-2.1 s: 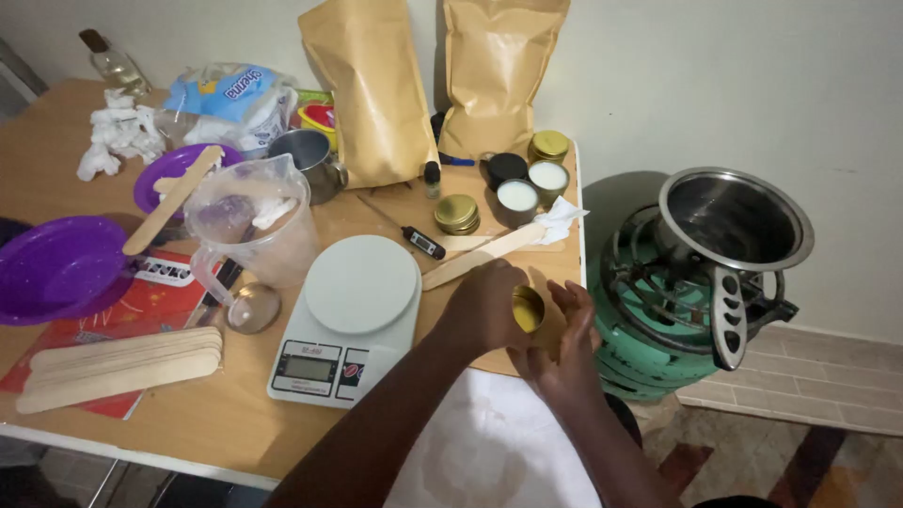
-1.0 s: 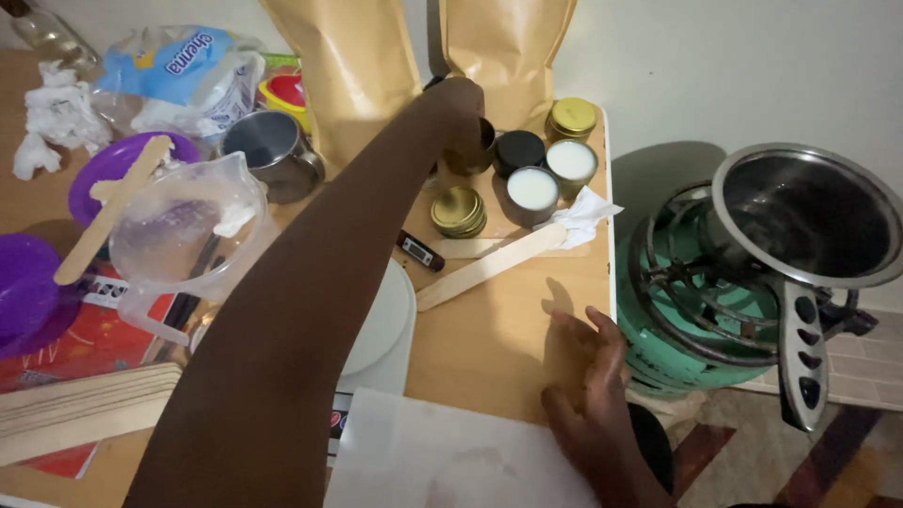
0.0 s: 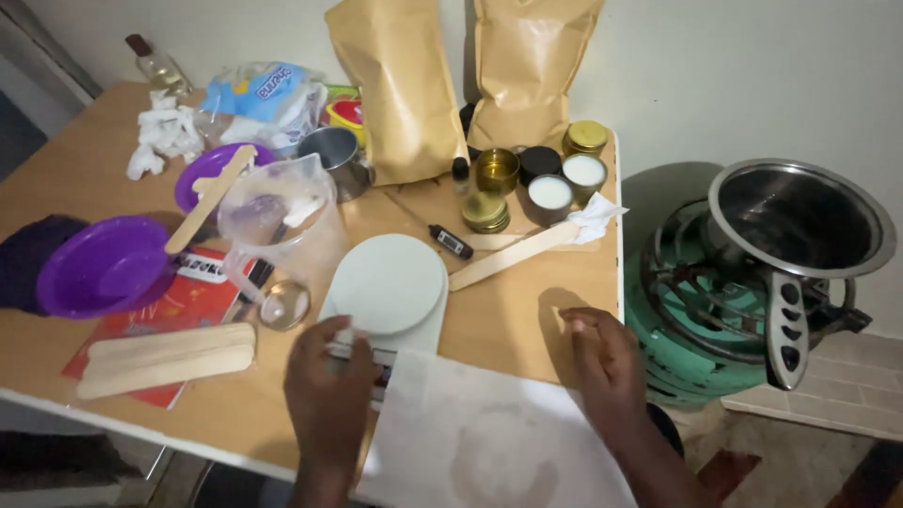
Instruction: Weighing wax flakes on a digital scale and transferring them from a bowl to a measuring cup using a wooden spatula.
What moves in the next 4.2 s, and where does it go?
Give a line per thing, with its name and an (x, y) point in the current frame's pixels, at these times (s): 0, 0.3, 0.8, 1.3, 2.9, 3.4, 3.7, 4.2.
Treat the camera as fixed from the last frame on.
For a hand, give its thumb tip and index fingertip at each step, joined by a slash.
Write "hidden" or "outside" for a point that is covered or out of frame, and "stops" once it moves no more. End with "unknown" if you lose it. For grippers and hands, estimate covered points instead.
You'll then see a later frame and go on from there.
white digital scale: (384, 313) (377, 323) (377, 324) (404, 358) (527, 375) (525, 381) stops
white paper towel: (487, 437) (470, 449) (488, 494) (457, 501) (373, 368) stops
clear plastic measuring jug: (282, 226) (282, 226) (282, 226) (282, 226) (271, 225) (292, 194) (519, 263) (543, 284)
left hand: (356, 342)/(344, 323) (347, 345)/(335, 324) (367, 353)/(311, 324) (396, 399)/(339, 371) (255, 279)/(177, 270) (237, 256)/(248, 244) (439, 293)/(445, 291) (467, 377)/(432, 342)
right hand: (581, 323)/(564, 318) (500, 505)/(487, 403) (555, 488)/(533, 457) outside/(506, 493) (486, 481)/(491, 483) (607, 465)/(585, 437) (610, 448)/(600, 428) (545, 481)/(608, 396)

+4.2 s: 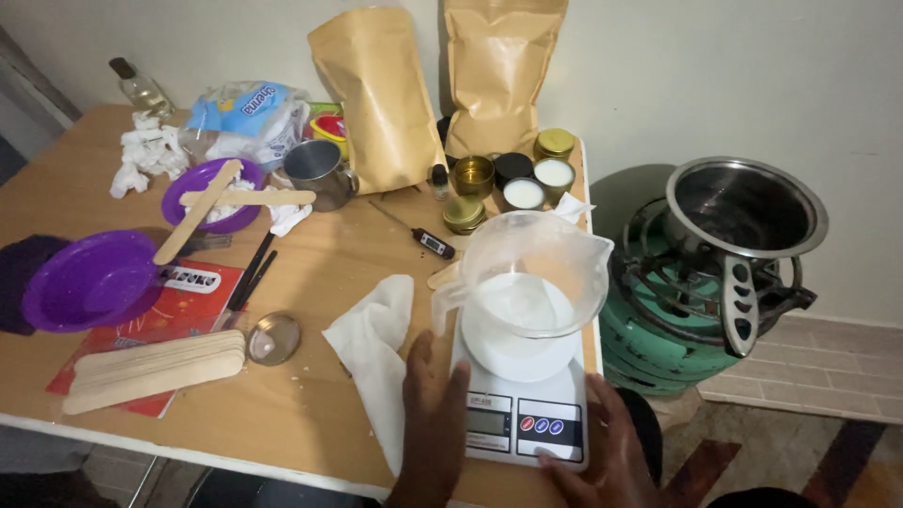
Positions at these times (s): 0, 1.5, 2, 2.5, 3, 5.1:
white digital scale: (519, 370) (516, 357) stops
purple bowl of wax flakes: (214, 196) (214, 196) (214, 196) (214, 196) (214, 196) (238, 186)
wax-tipped wooden spatula: (198, 212) (198, 212) (198, 212) (192, 198) (201, 197) (103, 284)
left hand: (462, 363)/(427, 335) (442, 386)/(445, 359) (380, 420)/(391, 383) (223, 239)/(195, 218) (214, 236)/(200, 238) (244, 231)/(227, 232)
right hand: (539, 459)/(594, 377) (529, 448)/(584, 387) (537, 430)/(594, 396) (617, 452)/(603, 447) (589, 463)/(597, 418) (561, 439)/(601, 400)

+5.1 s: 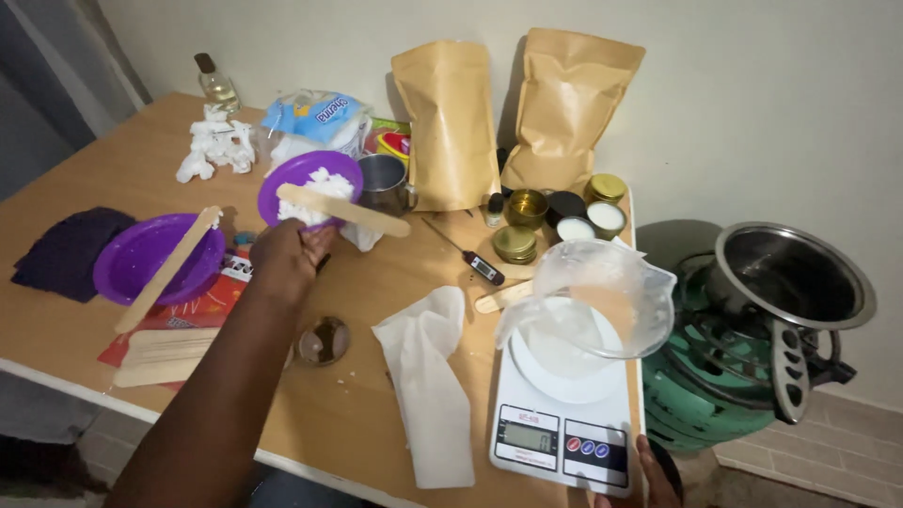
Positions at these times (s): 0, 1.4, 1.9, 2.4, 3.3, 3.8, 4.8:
clear plastic measuring jug: (593, 308) (593, 308) (593, 308) (593, 308) (600, 286) (621, 265) (621, 265)
purple bowl of wax flakes: (310, 190) (488, 437) (482, 457) (458, 382) (420, 221) (423, 301) (546, 208)
wooden spatula: (343, 209) (502, 487) (498, 497) (509, 452) (443, 270) (479, 377) (796, 203)
left hand: (307, 234)/(293, 232) (452, 493)/(445, 449) unknown
right hand: (601, 486)/(646, 452) (546, 469)/(539, 419) (557, 473)/(535, 422) (598, 450)/(559, 413) (624, 355)/(621, 339) (692, 468)/(610, 429) (876, 188)/(842, 176)

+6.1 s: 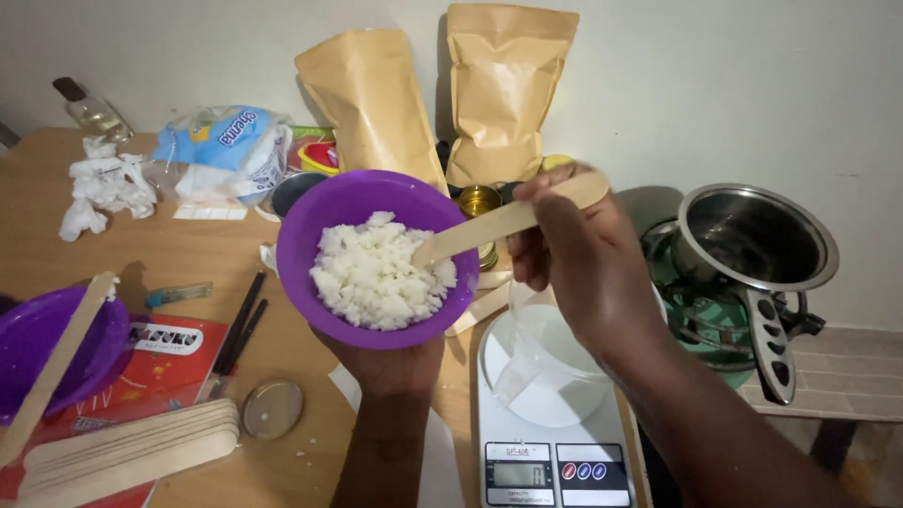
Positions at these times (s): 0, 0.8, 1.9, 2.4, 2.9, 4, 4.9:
purple bowl of wax flakes: (377, 258) (387, 254) (404, 255) (398, 253) (398, 254) (406, 256) (408, 256)
wooden spatula: (508, 220) (591, 198) (728, 264) (550, 223) (535, 238) (757, 296) (766, 263)
left hand: (324, 270)/(374, 209) (319, 295)/(366, 220) (327, 291)/(372, 224) (333, 289)/(381, 226) (334, 290)/(378, 221) (345, 289)/(390, 227) (350, 284)/(391, 224)
right hand: (541, 198)/(523, 202) (674, 192)/(654, 178) (814, 270)/(791, 245) (582, 200)/(563, 213) (579, 225)/(564, 222) (819, 302)/(817, 287) (866, 275)/(851, 252)

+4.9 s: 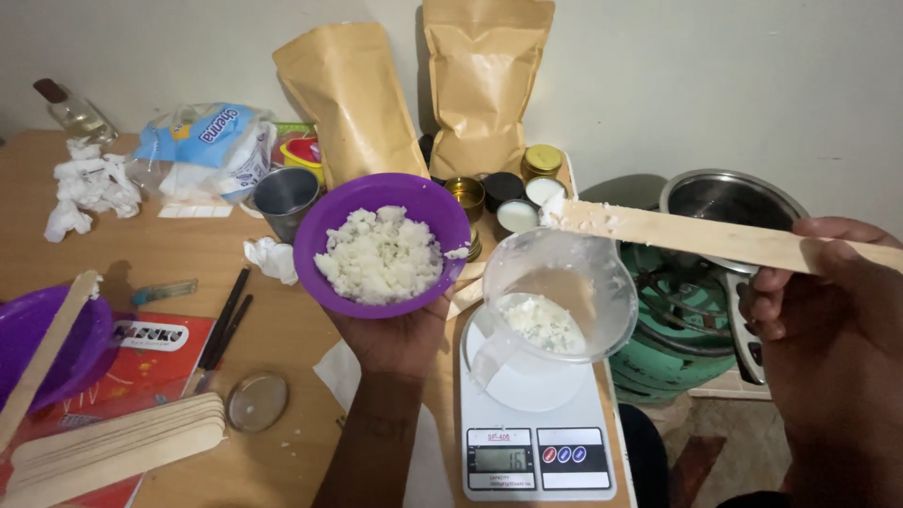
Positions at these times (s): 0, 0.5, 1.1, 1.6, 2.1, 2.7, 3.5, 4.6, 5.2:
purple bowl of wax flakes: (382, 246) (390, 246) (397, 248) (388, 248) (393, 247) (386, 246) (413, 249) (377, 244) (385, 249)
wooden spatula: (727, 241) (635, 223) (504, 246) (519, 233) (645, 214) (687, 256) (505, 250) (654, 310) (534, 253)
left hand: (323, 274)/(366, 214) (322, 270)/(371, 216) (330, 268)/(383, 220) (329, 268)/(379, 215) (334, 262)/(383, 209) (335, 262)/(379, 214) (350, 259)/(402, 214) (319, 269)/(367, 212) (318, 275)/(367, 216)
right hand: (820, 250)/(806, 227) (702, 205)/(688, 203) (533, 234)/(518, 231) (568, 223)/(551, 216) (718, 214)/(706, 200) (752, 247)/(735, 241) (543, 242)/(526, 233) (695, 335)/(672, 310) (564, 242)/(545, 246)

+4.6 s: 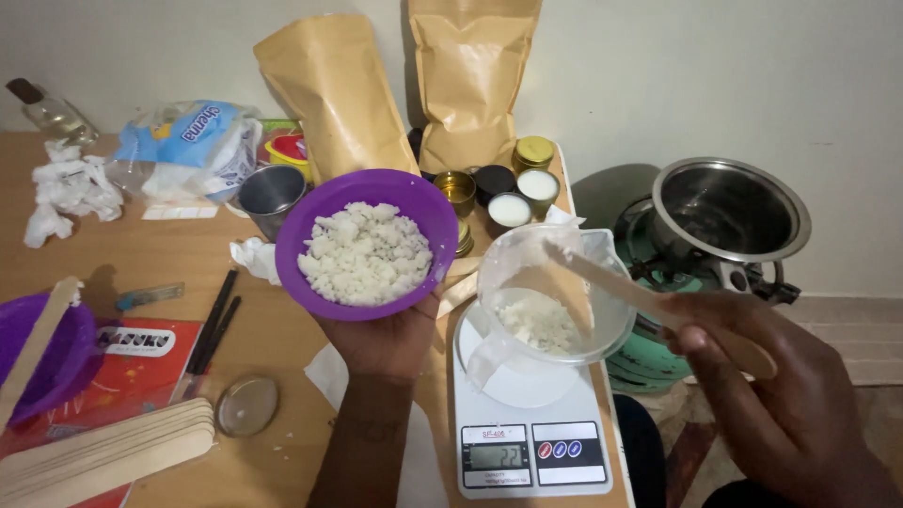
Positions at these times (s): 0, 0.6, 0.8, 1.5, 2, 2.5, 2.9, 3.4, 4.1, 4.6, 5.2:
wooden spatula: (652, 305) (526, 251) (490, 247) (508, 244) (615, 216) (683, 295) (602, 247) (508, 242) (549, 228) (659, 295) (692, 269)
right hand: (694, 330)/(670, 305) (557, 239)/(538, 243) (528, 232)/(505, 236) (557, 234)/(536, 226) (688, 214)/(670, 202) (721, 304)/(696, 287) (651, 248)/(639, 234) (554, 226)/(531, 223) (627, 221)/(602, 213) (704, 312)/(675, 300) (761, 281)/(745, 260)

